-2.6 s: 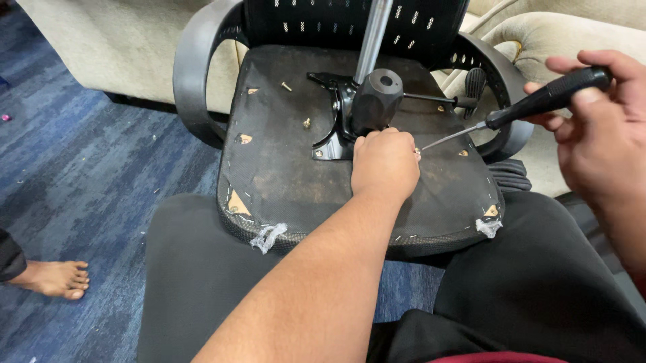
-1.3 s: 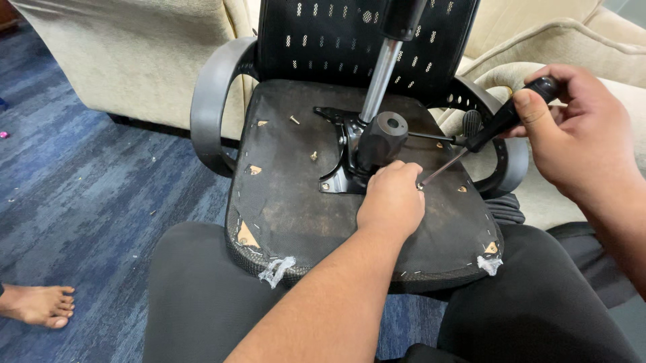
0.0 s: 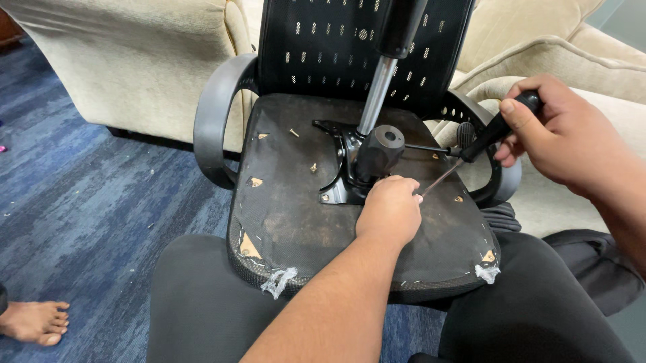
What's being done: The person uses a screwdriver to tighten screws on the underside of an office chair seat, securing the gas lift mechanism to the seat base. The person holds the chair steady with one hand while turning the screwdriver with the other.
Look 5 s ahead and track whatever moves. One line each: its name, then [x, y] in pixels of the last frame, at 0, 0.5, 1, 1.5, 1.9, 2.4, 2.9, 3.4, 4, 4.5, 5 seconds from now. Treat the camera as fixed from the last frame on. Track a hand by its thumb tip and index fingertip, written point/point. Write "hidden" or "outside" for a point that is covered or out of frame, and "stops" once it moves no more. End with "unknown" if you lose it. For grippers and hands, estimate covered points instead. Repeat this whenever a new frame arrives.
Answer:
black-handled screwdriver: [481, 143] [480, 143] [482, 142] [485, 149] [493, 155] [504, 150] [508, 141] [481, 149] [490, 174] [526, 165] [508, 176]
left hand: [418, 199]/[416, 187] [415, 199]/[420, 197] [414, 201]/[420, 198] [414, 201]/[415, 202] [412, 201]/[412, 202] [411, 203]/[412, 204] [422, 204]/[412, 204] [413, 203]/[411, 207] [416, 204]/[412, 204] stops
right hand: [505, 107]/[505, 104] [518, 104]/[502, 101] [507, 111]/[505, 104] [497, 143]/[515, 107] [514, 139]/[530, 112] [534, 128]/[551, 110] [569, 134]/[570, 111] [526, 105]/[514, 112] [521, 157]/[535, 145] [559, 161]/[587, 135] [537, 170]/[567, 144]

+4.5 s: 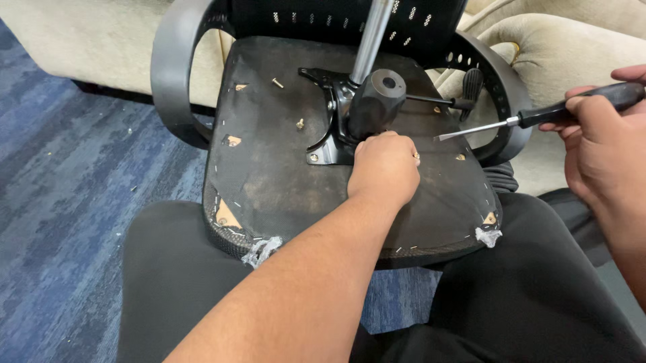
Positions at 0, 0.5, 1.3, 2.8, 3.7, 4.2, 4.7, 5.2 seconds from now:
black-handled screwdriver: [540, 116] [521, 128] [516, 125] [503, 96] [501, 91] [502, 93] [494, 86] [501, 102]
right hand: [579, 110]/[616, 78] [555, 120]/[595, 89] [550, 114]/[587, 84] [548, 59]/[544, 47] [552, 47]/[531, 43] [547, 67]/[535, 52] [524, 54]/[525, 41] [542, 64]/[557, 68]

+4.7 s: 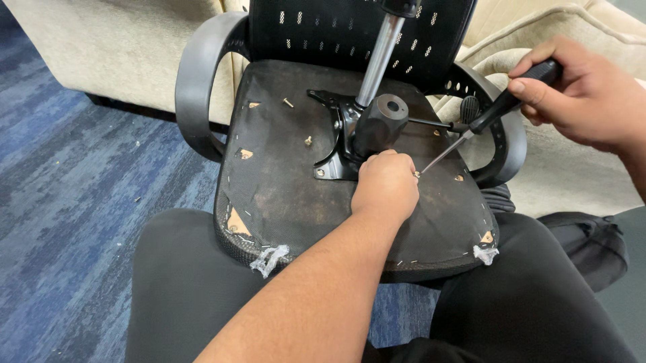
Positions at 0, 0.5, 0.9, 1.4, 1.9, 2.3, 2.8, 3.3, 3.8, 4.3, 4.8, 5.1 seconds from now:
black-handled screwdriver: [491, 116] [498, 131] [495, 123] [492, 118] [511, 116] [510, 130] [484, 164] [470, 174] [471, 171] [513, 156] [512, 149] [507, 132]
right hand: [518, 90]/[518, 78] [535, 98]/[548, 103] [542, 96]/[529, 79] [530, 77]/[522, 75] [549, 88]/[541, 85] [575, 126]/[573, 118] [535, 158]/[529, 157] [513, 169]/[507, 173] [517, 167]/[512, 170] [557, 148]/[577, 131] [551, 132]/[568, 123] [561, 108]/[559, 89]

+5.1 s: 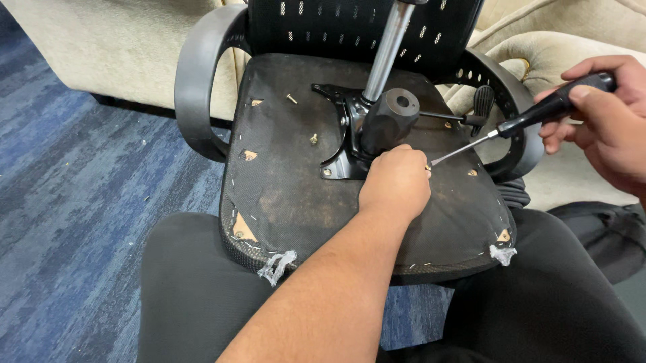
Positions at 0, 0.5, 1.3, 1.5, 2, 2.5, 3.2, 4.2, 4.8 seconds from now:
black-handled screwdriver: [522, 121] [509, 108] [503, 103] [501, 102] [506, 107] [513, 115] [510, 114] [512, 110] [528, 129]
left hand: [426, 176]/[422, 174] [417, 174]/[417, 173] [420, 172]/[412, 174] [422, 171]/[412, 175] [420, 171]/[413, 173] [421, 173]/[414, 175] [421, 173]/[412, 178] [426, 169]/[432, 141] [433, 175]/[424, 167]
right hand: [583, 93]/[580, 73] [546, 61]/[549, 64] [550, 61]/[535, 55] [535, 57]/[530, 58] [567, 72]/[544, 51] [577, 85]/[563, 65] [572, 82]/[556, 68] [546, 87]/[556, 68] [578, 112]/[585, 95]

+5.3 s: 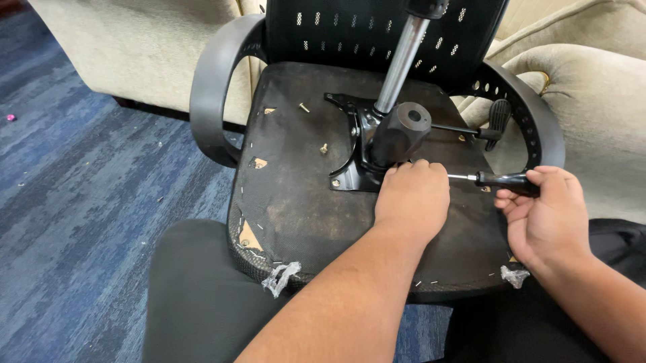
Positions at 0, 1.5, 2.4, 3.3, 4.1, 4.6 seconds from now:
black-handled screwdriver: [487, 179] [508, 179] [554, 157] [551, 150] [548, 151] [526, 128]
left hand: [441, 189]/[432, 183] [434, 194]/[427, 198] stops
right hand: [536, 175]/[539, 169] [558, 174]/[546, 178] [626, 148]/[590, 153] [603, 143]/[627, 105] [588, 140]/[620, 101] [545, 112]/[571, 81]

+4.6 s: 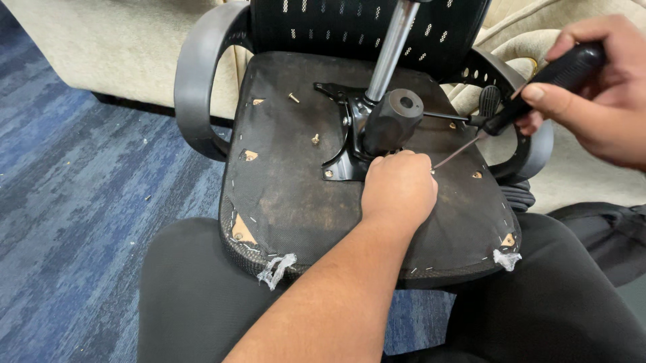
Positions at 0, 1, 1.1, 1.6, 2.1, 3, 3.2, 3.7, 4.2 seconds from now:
right hand: [536, 91]/[562, 59] [550, 69]/[543, 32] [552, 70]/[543, 37] [541, 67]/[551, 41] [534, 61]/[559, 47] [534, 75]/[550, 59] [553, 71]/[552, 58] [544, 71]/[540, 47] [528, 65]/[544, 49]

